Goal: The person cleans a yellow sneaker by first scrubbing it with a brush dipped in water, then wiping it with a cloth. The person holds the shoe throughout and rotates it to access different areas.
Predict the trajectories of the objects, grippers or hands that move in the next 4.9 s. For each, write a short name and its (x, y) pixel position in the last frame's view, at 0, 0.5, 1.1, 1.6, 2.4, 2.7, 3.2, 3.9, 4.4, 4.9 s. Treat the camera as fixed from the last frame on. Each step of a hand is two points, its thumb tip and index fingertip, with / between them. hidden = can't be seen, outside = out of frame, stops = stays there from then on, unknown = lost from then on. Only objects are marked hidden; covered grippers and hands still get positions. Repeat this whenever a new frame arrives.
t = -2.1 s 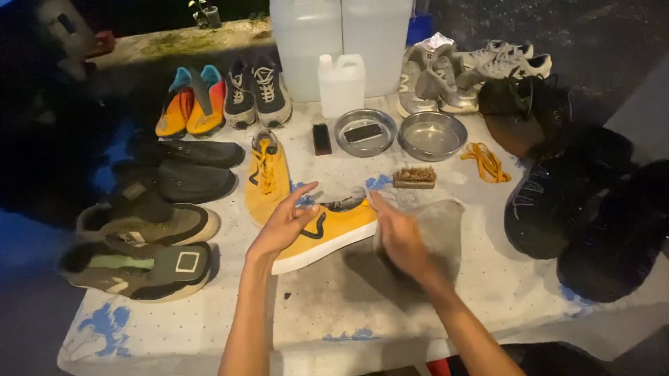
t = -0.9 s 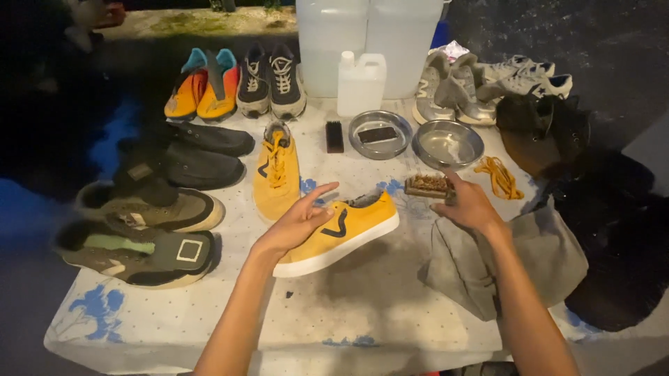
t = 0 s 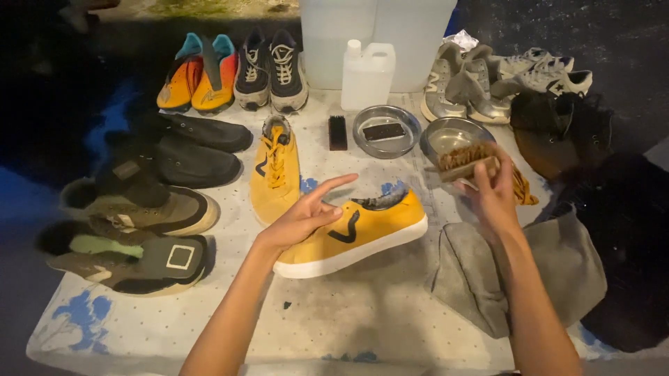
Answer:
yellow sneaker without laces: (350, 232) (338, 218) (344, 225) stops
wooden brush with tan bristles: (467, 163) (433, 188) (426, 181) (407, 191) (412, 117) (393, 126) (383, 129) (389, 124) (390, 117) (397, 113)
left hand: (338, 211)/(348, 178) (338, 199)/(342, 167) (343, 250)/(336, 176) (340, 245)/(341, 173) (346, 242)/(358, 194) (347, 234)/(360, 195) (338, 231)/(350, 192) (337, 230)/(348, 191) (336, 225)/(351, 192) (334, 227)/(351, 200)
right hand: (478, 161)/(494, 143) (443, 174)/(439, 163) (447, 188)/(430, 163) (395, 218)/(427, 161) (389, 121)/(411, 107) (373, 131)/(394, 121) (368, 142)/(398, 132) (369, 130)/(397, 124) (371, 125)/(394, 110) (377, 119)/(391, 102)

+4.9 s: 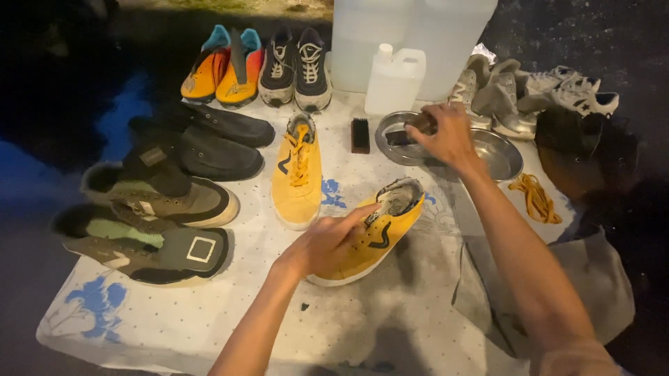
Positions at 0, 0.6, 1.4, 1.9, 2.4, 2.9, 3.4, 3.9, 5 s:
wooden brush with tan bristles: (424, 122) (434, 110) (440, 92) (425, 122) (429, 109) (426, 121) (449, 74) (443, 101) (436, 107)
left hand: (359, 233)/(379, 207) (358, 223)/(370, 206) (368, 247)/(383, 217) (369, 242)/(389, 210) (366, 235)/(380, 201) stops
right hand: (405, 127)/(421, 111) (413, 116)/(422, 108) (418, 101)/(435, 83) (405, 125)/(419, 113) (407, 118)/(425, 102) (401, 125)/(415, 113) (432, 80)/(451, 59) (423, 104)/(437, 91) (417, 105)/(427, 98)

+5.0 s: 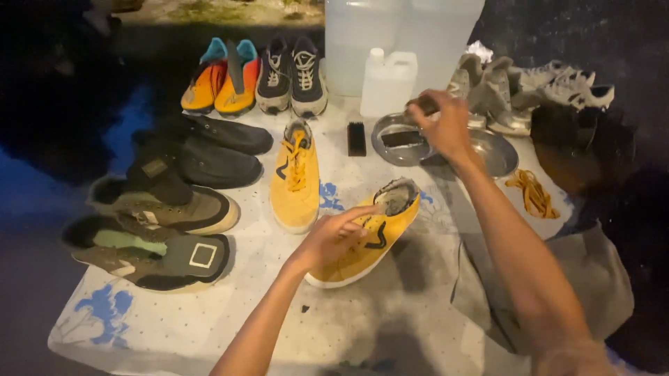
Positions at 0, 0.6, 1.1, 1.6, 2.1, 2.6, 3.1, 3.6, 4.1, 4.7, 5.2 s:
yellow sneaker without laces: (365, 234) (363, 234) (363, 235) (364, 233) (363, 234) (364, 235) (366, 228) (367, 219) stops
wooden brush with tan bristles: (428, 106) (485, 139) (485, 141) (491, 129) (501, 108) (493, 127) (506, 121) (541, 84) (506, 121) (504, 125) (542, 102)
left hand: (361, 232)/(380, 206) (362, 232)/(384, 212) (363, 232)/(383, 212) (360, 233)/(380, 214) (362, 234)/(378, 214) (362, 235)/(383, 212) (367, 220)/(381, 195) (366, 208)/(376, 183) (373, 219)/(383, 188) (375, 223)/(387, 205) (373, 212)/(385, 198)
right hand: (409, 105)/(418, 97) (464, 143)/(480, 137) (460, 144)/(482, 140) (470, 128)/(482, 127) (479, 107)/(484, 95) (469, 122)/(483, 119) (484, 121)/(496, 113) (532, 83)/(537, 73) (490, 123)/(496, 115) (478, 124)/(482, 121) (525, 97)/(534, 81)

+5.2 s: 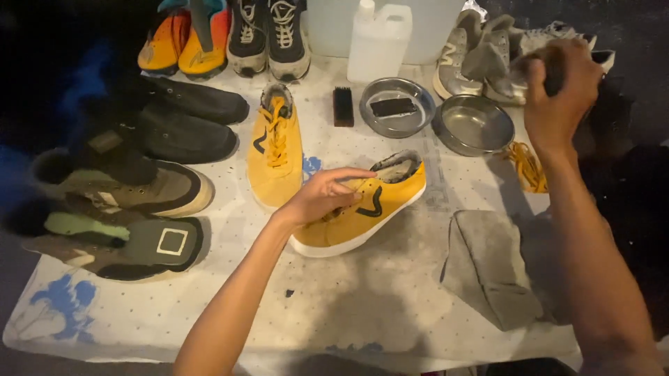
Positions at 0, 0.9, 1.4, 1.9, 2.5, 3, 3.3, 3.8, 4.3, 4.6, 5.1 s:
wooden brush with tan bristles: (554, 71) (517, 102) (529, 98) (535, 116) (402, 219) (376, 247) (376, 241) (389, 225) (381, 230) (390, 222) (391, 224)
left hand: (363, 195)/(376, 177) (362, 197)/(379, 183) (363, 210)/(384, 194) (365, 206)/(385, 194) (370, 203)/(377, 185) (370, 204)/(375, 189) (368, 201)/(373, 190) stops
right hand: (536, 64)/(547, 45) (505, 97)/(513, 90) (517, 87)/(519, 87) (576, 116)/(547, 105) (390, 244)/(394, 209) (354, 271)/(361, 235) (348, 262)/(359, 221) (372, 235)/(379, 207) (360, 257)/(374, 217) (372, 244)/(385, 207) (365, 239)/(378, 211)

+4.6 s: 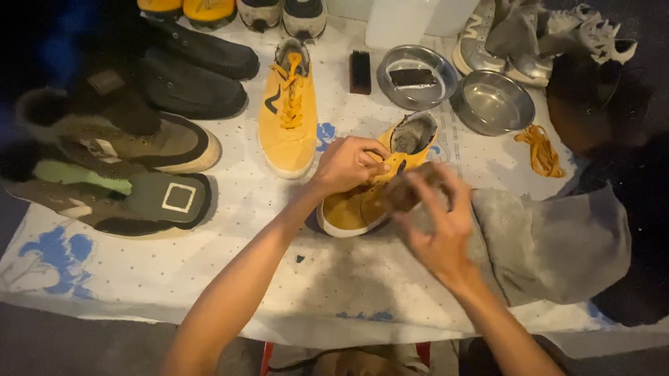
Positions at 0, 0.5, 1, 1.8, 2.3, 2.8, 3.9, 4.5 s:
wooden brush with tan bristles: (414, 189) (415, 192) (400, 199) (435, 182) (426, 192) (425, 187) (451, 143) (454, 138)
right hand: (393, 211)/(410, 173) (385, 207)/(402, 178) (370, 222)/(385, 189) (418, 203)/(438, 173) (405, 204)/(418, 176) (398, 214)/(419, 177) (429, 160)/(447, 134) (432, 154)/(453, 127)

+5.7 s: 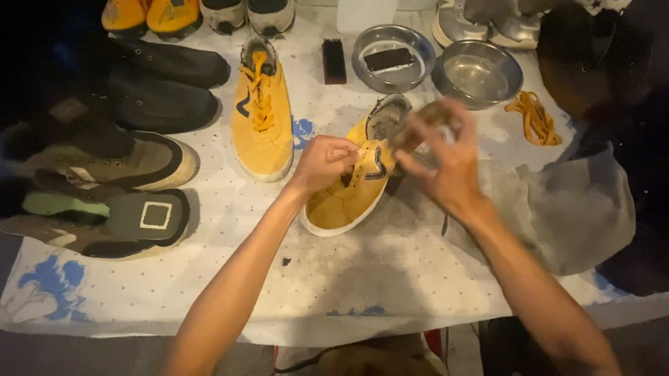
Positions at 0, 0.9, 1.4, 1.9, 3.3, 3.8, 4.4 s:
wooden brush with tan bristles: (420, 127) (389, 192) (422, 166) (433, 149) (395, 175) (390, 179) (386, 184)
right hand: (394, 148)/(408, 116) (365, 226)/(368, 193) (392, 179)/(405, 152) (401, 172)/(427, 141) (362, 195)/(372, 162) (366, 198)/(399, 150) (377, 191)/(391, 162)

